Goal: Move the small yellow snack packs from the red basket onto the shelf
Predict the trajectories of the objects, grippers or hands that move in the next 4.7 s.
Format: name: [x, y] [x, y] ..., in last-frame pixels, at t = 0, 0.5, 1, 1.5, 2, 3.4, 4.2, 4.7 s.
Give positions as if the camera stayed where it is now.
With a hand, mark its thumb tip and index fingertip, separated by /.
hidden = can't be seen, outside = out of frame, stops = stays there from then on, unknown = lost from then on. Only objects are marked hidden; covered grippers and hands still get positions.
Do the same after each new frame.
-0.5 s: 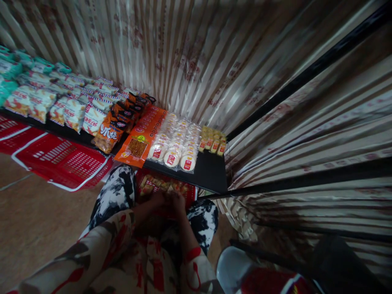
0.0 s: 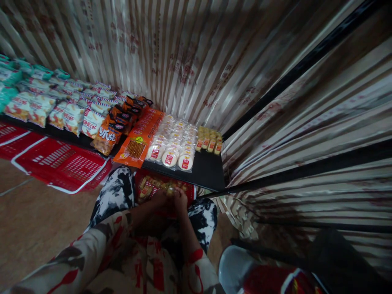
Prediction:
small yellow snack pack: [171, 192] [177, 191] [190, 191] [199, 187] [211, 181] [213, 146] [209, 144] [209, 143]
right hand: [176, 191]/[174, 188] [183, 193]/[183, 190] [192, 196]/[192, 192] [198, 196]/[200, 188] [208, 189]/[211, 183] [209, 152]/[211, 149] stops

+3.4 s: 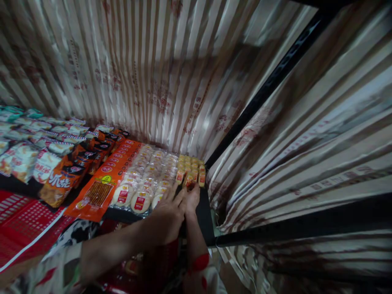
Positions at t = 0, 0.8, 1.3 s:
left hand: [182, 219]/[186, 202] [186, 192]/[186, 184] [187, 192]/[187, 185]

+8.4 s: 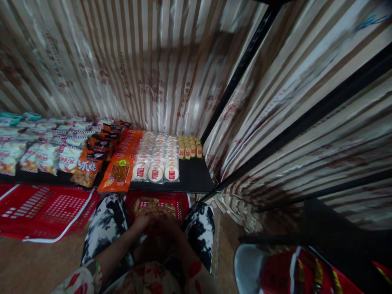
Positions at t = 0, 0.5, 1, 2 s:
small yellow snack pack: hidden [158, 209] [162, 207] [179, 193]
right hand: [156, 216]/[154, 210] [164, 205]/[164, 200] [166, 202]/[166, 197] [181, 198]/[182, 194]

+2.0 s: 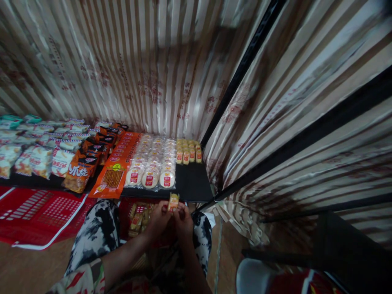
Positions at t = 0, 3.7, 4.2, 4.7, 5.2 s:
small yellow snack pack: [173, 202] [195, 158] stops
left hand: [169, 212]/[171, 207] [196, 165]/[199, 162] [193, 166]/[195, 165] [177, 178]/[179, 168] [146, 183]/[148, 173]
right hand: [175, 208]/[176, 204] [194, 164]/[197, 160] [194, 164]/[196, 160] [176, 177]/[175, 169] [162, 180]/[164, 171]

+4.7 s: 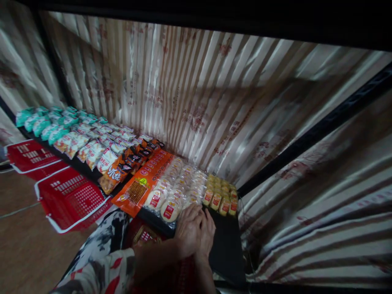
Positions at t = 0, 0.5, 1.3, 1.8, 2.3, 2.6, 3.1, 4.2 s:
left hand: [201, 226]/[206, 214] [165, 214]/[170, 203] [157, 226]/[163, 208] [115, 203]/[125, 189] [107, 190]/[118, 180] [104, 187]/[115, 178] [97, 188]/[110, 179] [82, 166]/[96, 158]
right hand: [198, 222]/[200, 211] [181, 218]/[186, 207] [164, 219]/[173, 208] [122, 205]/[133, 195] [110, 193]/[117, 180] [110, 192]/[116, 179] [105, 194]/[112, 178] [74, 192]/[85, 179]

